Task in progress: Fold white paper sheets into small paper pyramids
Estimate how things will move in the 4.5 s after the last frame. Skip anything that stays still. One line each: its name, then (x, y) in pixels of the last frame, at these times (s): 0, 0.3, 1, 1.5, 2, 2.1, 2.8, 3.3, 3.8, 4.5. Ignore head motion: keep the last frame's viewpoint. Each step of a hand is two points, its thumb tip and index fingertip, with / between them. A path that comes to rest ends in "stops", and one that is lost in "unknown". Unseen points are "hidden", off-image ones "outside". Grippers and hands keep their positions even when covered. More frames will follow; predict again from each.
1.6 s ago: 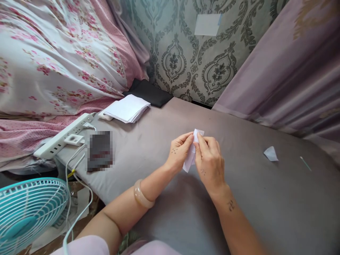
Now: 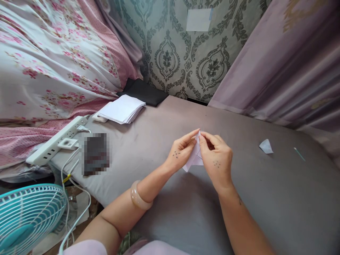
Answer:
folded white paper: (195, 154) (198, 155) (197, 154) (191, 158) (187, 155) (188, 155) (190, 152) (185, 155) (183, 152) (191, 154)
left hand: (199, 141)/(202, 130) (200, 142)/(202, 131) (200, 142)/(201, 134) (195, 135)/(196, 138) (190, 132)/(191, 134) (191, 132)/(191, 135) (193, 135)/(191, 137) (191, 134)/(188, 137) (191, 133)/(191, 135) (193, 137)/(192, 138)
right hand: (203, 137)/(199, 133) (202, 136)/(199, 133) (201, 137)/(197, 136) (194, 140)/(201, 142) (188, 142)/(189, 139) (189, 142)/(189, 138) (192, 141)/(191, 133) (192, 143)/(188, 131) (193, 146)/(187, 130) (194, 140)/(192, 139)

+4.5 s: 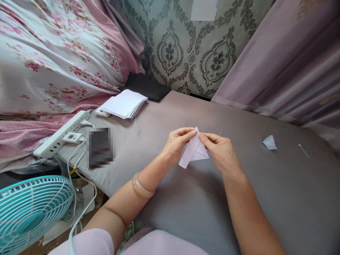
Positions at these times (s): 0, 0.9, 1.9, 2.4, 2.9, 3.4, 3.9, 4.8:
folded white paper: (194, 149) (194, 154) (205, 149) (205, 140) (201, 140) (196, 141) stops
left hand: (197, 131)/(196, 132) (197, 137)/(194, 138) (199, 141)/(204, 135) (204, 142)/(203, 140) (205, 138)/(203, 137) (196, 129)/(196, 128) (194, 130)/(194, 127) (198, 134)/(198, 124)
right hand: (198, 134)/(196, 133) (194, 141)/(194, 140) (202, 139)/(204, 138) (197, 144)/(198, 144) (206, 132)/(212, 130) (202, 134)/(201, 132) (199, 136)/(194, 127) (202, 134)/(199, 127)

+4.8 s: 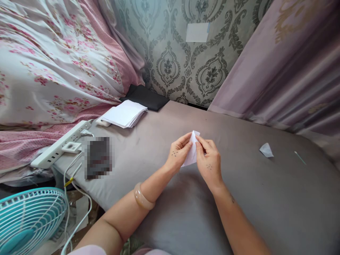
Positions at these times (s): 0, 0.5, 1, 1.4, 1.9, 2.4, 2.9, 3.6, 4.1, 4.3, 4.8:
folded white paper: (192, 150) (196, 152) (199, 154) (199, 156) (193, 161) (188, 154) (189, 155) (190, 158) (191, 158) (189, 157) (186, 159)
left hand: (195, 143)/(195, 133) (197, 146)/(198, 136) (198, 147)/(200, 138) (201, 147)/(201, 139) (197, 141)/(197, 143) (190, 134)/(191, 137) (191, 136)/(192, 138) (193, 138)/(193, 141) (193, 141)/(192, 142) stops
right hand: (199, 143)/(196, 136) (201, 142)/(198, 140) (202, 142)/(199, 138) (202, 140)/(200, 139) (197, 144)/(193, 145) (193, 145)/(195, 149) (191, 146)/(193, 142) (191, 145)/(194, 140) (192, 145)/(192, 139) (191, 145)/(192, 138) (193, 146)/(190, 137)

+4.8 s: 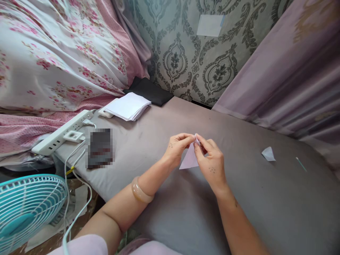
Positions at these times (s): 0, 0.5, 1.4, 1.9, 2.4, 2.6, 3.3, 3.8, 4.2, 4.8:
folded white paper: (190, 157) (191, 159) (195, 157) (193, 162) (205, 166) (206, 168) (206, 167) (216, 164) (218, 163) (208, 145)
left hand: (197, 137)/(195, 139) (198, 139)/(199, 140) (201, 140)/(198, 142) (199, 144)/(195, 146) (213, 150)/(207, 151) (216, 153)/(209, 153) (212, 151)/(210, 151) (216, 157)/(216, 155) (218, 160)/(217, 157) (209, 156)/(213, 152)
right hand: (197, 144)/(195, 135) (199, 146)/(196, 135) (201, 140)/(196, 143) (195, 145)/(194, 148) (204, 152)/(206, 153) (207, 154)/(208, 155) (210, 156)/(209, 156) (224, 155)/(224, 154) (225, 155)/(225, 154) (214, 153)/(218, 144)

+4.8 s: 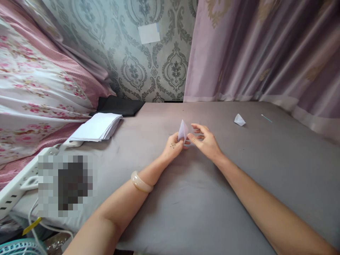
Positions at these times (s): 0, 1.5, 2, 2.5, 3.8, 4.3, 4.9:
folded white paper: (183, 132) (184, 138) (186, 140) (189, 140) (189, 148) stops
left hand: (188, 140)/(190, 136) (184, 132)/(185, 133) (186, 134)/(187, 134) (183, 136)/(185, 139) (187, 145)/(187, 146) (186, 147)/(187, 145) (181, 146)/(186, 144)
right hand: (188, 135)/(190, 126) (196, 141)/(189, 129) (190, 135)/(189, 137) (194, 136)/(193, 139) (193, 143)/(186, 140) (187, 151)/(186, 143) (187, 153)/(187, 140)

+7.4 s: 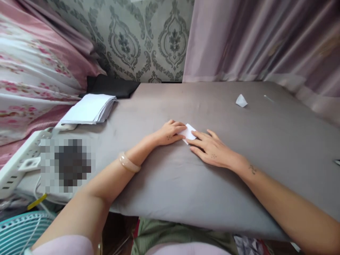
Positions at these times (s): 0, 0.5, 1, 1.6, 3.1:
left hand: (184, 136)/(188, 129) (170, 136)/(179, 137) (170, 131)/(178, 131) (181, 134)/(180, 134) (181, 129)/(177, 132)
right hand: (193, 147)/(186, 141) (192, 146)/(186, 142) (194, 142)/(188, 136) (193, 137)/(190, 135) (196, 130)/(198, 134)

